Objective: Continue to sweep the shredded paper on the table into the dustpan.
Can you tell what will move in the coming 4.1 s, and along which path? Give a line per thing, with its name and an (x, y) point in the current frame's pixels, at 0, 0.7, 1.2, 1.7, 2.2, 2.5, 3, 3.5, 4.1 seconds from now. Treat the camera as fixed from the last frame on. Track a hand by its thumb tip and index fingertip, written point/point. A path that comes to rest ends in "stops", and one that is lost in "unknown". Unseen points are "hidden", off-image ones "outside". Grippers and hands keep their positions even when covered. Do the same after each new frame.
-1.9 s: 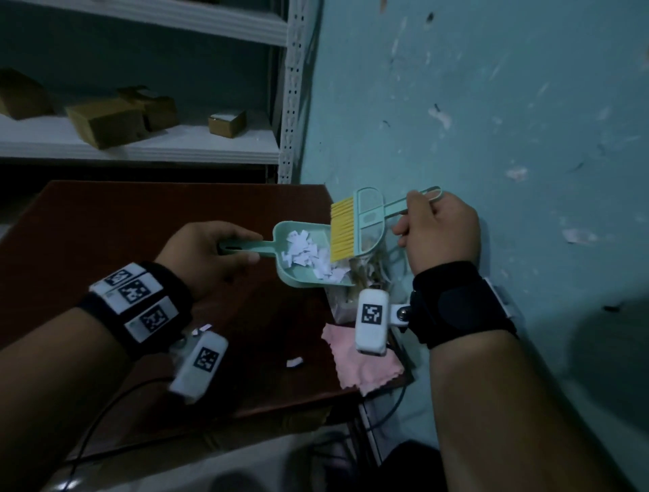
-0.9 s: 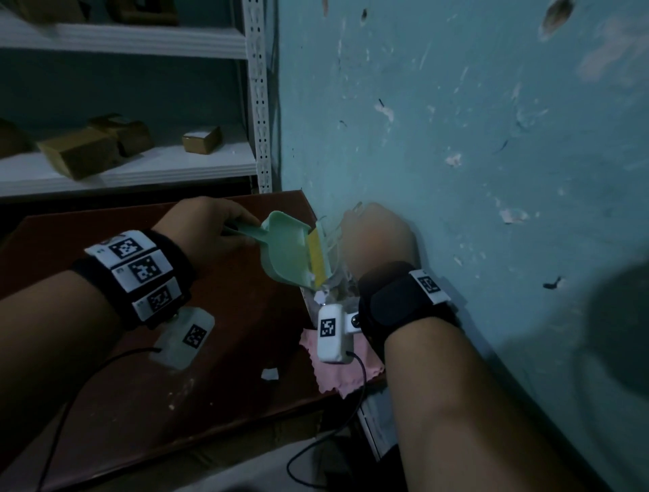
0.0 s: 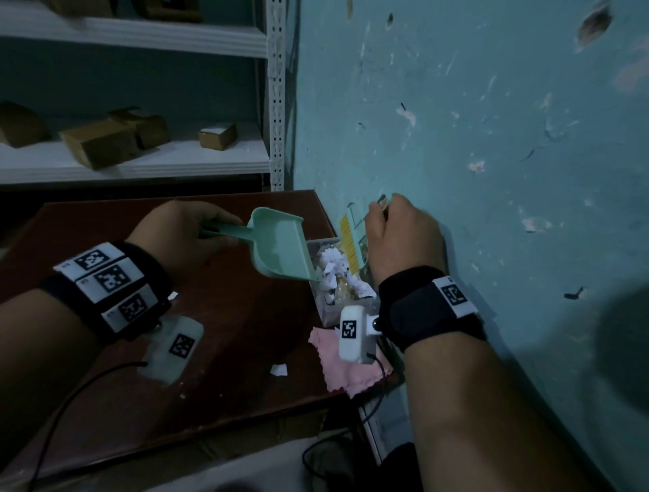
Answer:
mint green dustpan: (277, 242) (170, 279) (134, 300) (124, 294) (88, 296) (85, 292) (46, 283) (25, 283) (22, 289)
small green brush with yellow bristles: (355, 236) (273, 262) (257, 322) (244, 342) (171, 351) (188, 332) (166, 332) (75, 343) (132, 273)
left hand: (234, 242)/(242, 226) (119, 294)/(121, 273) (72, 323)/(72, 301) (66, 313)/(64, 291) (23, 315)/(25, 298) (25, 309)/(25, 293) outside outside outside
right hand: (380, 201)/(386, 224) (304, 215)/(312, 243) (272, 270)/(286, 299) (253, 300)/(269, 308) (193, 305)/(188, 317) (202, 292)/(202, 302) (179, 278)/(185, 291) (116, 301)/(108, 312) (154, 269)/(152, 265)

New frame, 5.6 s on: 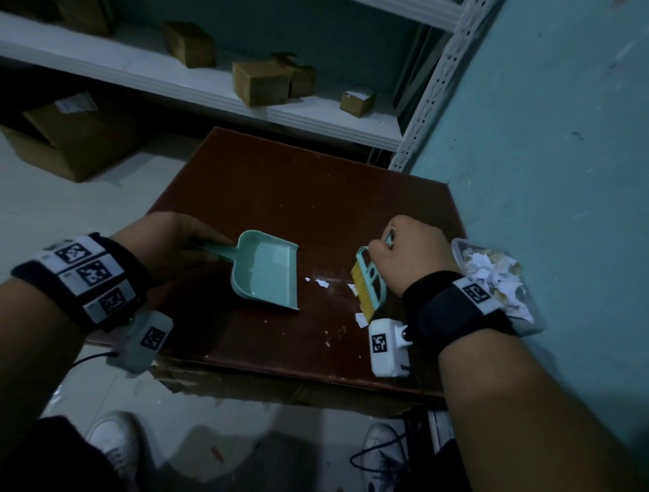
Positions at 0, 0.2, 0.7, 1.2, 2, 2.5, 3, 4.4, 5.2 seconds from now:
mint green dustpan: (264, 268) (272, 272) (261, 270) (235, 261) (240, 286) (246, 283) (258, 283) (249, 281) (252, 283)
small green brush with yellow bristles: (369, 280) (332, 275) (363, 269) (324, 284) (298, 266) (363, 258) (348, 264) (315, 271) (348, 262)
left hand: (213, 257)/(234, 244) (222, 267)/(243, 251) (211, 261)/(230, 245) (175, 254)/(193, 238) (185, 280)/(200, 263) (193, 278)/(208, 260) (206, 282)/(222, 264) (197, 277)/(215, 260) (196, 282)/(213, 263)
right hand: (376, 237)/(386, 245) (348, 232)/(354, 241) (376, 222)/(381, 229) (328, 244)/(339, 244) (318, 229)/(326, 233) (362, 230)/(371, 230) (349, 224)/(354, 227) (333, 218)/(333, 230) (358, 207)/(359, 219)

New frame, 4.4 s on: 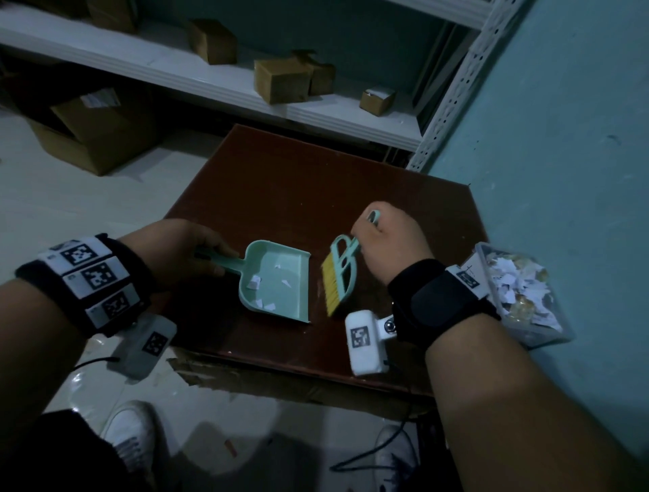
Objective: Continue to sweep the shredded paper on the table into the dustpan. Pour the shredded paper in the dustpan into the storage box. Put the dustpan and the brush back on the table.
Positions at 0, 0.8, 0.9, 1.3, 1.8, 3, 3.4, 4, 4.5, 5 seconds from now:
mint green dustpan: (273, 279) (274, 281) (274, 281) (284, 284) (300, 280) (533, 245) (532, 239) (513, 208) (329, 194) (259, 193)
small green brush with yellow bristles: (340, 271) (369, 264) (400, 267) (331, 272) (367, 263) outside outside outside (599, 266) (430, 210)
left hand: (222, 273)/(239, 256) (221, 278)/(237, 260) (222, 278)/(238, 260) (233, 279)/(251, 263) (248, 274)/(263, 258) (531, 213)/(536, 202) (520, 210)/(530, 200) (463, 186)/(479, 174) (269, 200)/(280, 190) (196, 207)/(203, 191)
right hand: (359, 218)/(359, 231) (385, 208)/(385, 220) (404, 213)/(408, 224) (358, 234)/(353, 245) (382, 218)/(378, 229) outside/(630, 232) outside outside (540, 220)/(523, 229) (439, 182)/(425, 188)

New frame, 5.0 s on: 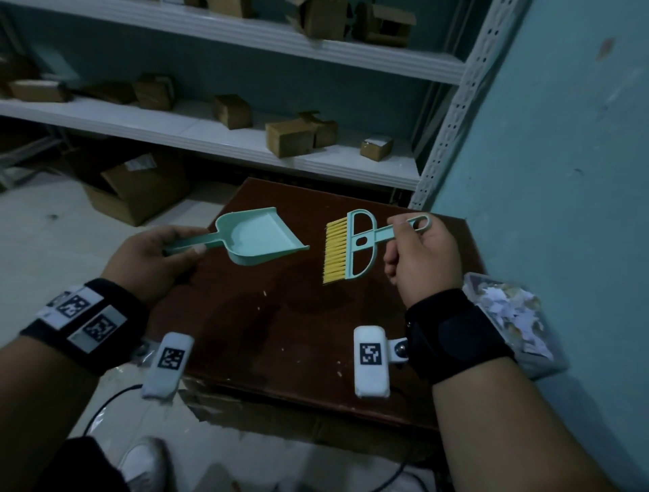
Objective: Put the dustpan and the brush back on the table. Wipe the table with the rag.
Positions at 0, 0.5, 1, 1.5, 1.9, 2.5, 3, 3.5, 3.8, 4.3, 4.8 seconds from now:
mint green dustpan: (253, 235) (213, 255) (216, 269) stops
small green brush with yellow bristles: (354, 243) (311, 253) (270, 247) (222, 244) (217, 262) (222, 264) stops
pink rag: (497, 404) (497, 404) (497, 404) (497, 404) (497, 404) (497, 404) (497, 404) (486, 389) (479, 379) (354, 335) (318, 301)
left hand: (202, 249)/(208, 236) (184, 261)/(183, 254) (208, 284)/(193, 303) (174, 286)/(183, 301) (182, 296)/(188, 305) (176, 292)/(184, 298) (244, 245)/(245, 249) (329, 295)/(326, 261) (321, 303)/(314, 267) (290, 293)/(293, 265) (267, 280)/(275, 268)
right hand: (401, 220)/(390, 225) (338, 227)/(332, 235) (285, 223)/(280, 229) (230, 246)/(227, 236) (215, 280)/(213, 262) (222, 296)/(216, 278) (293, 288)/(291, 262) (446, 348)/(446, 330) (466, 391)/(473, 393) (329, 355)/(337, 346) (306, 311)/(317, 302)

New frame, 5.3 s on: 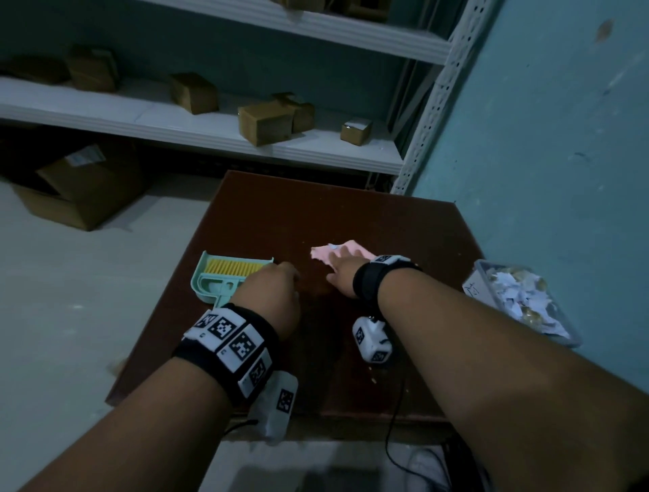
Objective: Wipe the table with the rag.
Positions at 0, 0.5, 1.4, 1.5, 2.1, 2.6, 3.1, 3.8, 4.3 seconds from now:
pink rag: (342, 253) (422, 272) (360, 317) (354, 300) (356, 237) (430, 245) (407, 278) (357, 351) (457, 339)
left hand: (294, 290)/(296, 273) (309, 300)/(311, 286) (305, 322)/(304, 312) (305, 321)/(304, 317) (321, 328)/(320, 312) (318, 330)/(317, 311) (318, 321)/(318, 305) (312, 331)/(313, 315) (317, 338)/(309, 335)
right hand: (329, 278)/(331, 259) (405, 288)/(414, 271) (352, 347)/(345, 321) (350, 328)/(336, 305) (349, 253)/(350, 239) (415, 255)/(419, 247) (398, 295)/(398, 280) (360, 394)/(343, 358) (459, 368)/(446, 342)

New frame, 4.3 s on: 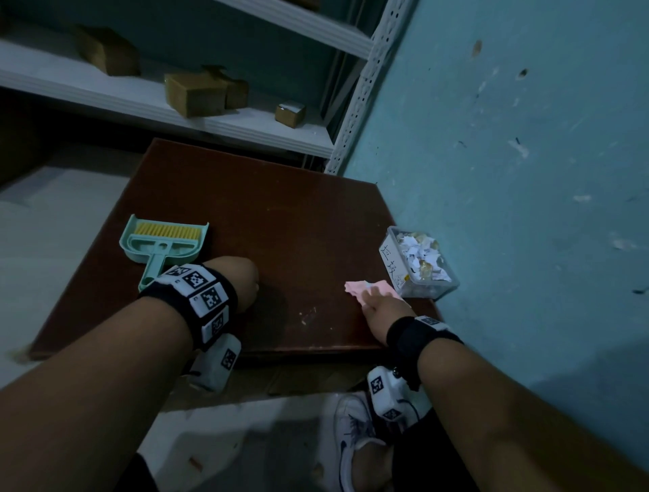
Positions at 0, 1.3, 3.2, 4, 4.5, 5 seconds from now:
pink rag: (373, 291) (370, 282) (265, 258) (374, 297) (313, 296) (361, 303)
left hand: (253, 288)/(246, 289) (258, 294)/(255, 286) (237, 285)/(226, 284) (257, 297)/(249, 291) (256, 298)/(248, 290) (271, 289)/(262, 288)
right hand: (372, 308)/(364, 291) (364, 299)/(363, 287) (269, 280)/(251, 270) (375, 316)/(360, 296) (316, 317)/(301, 300) (356, 322)/(348, 307)

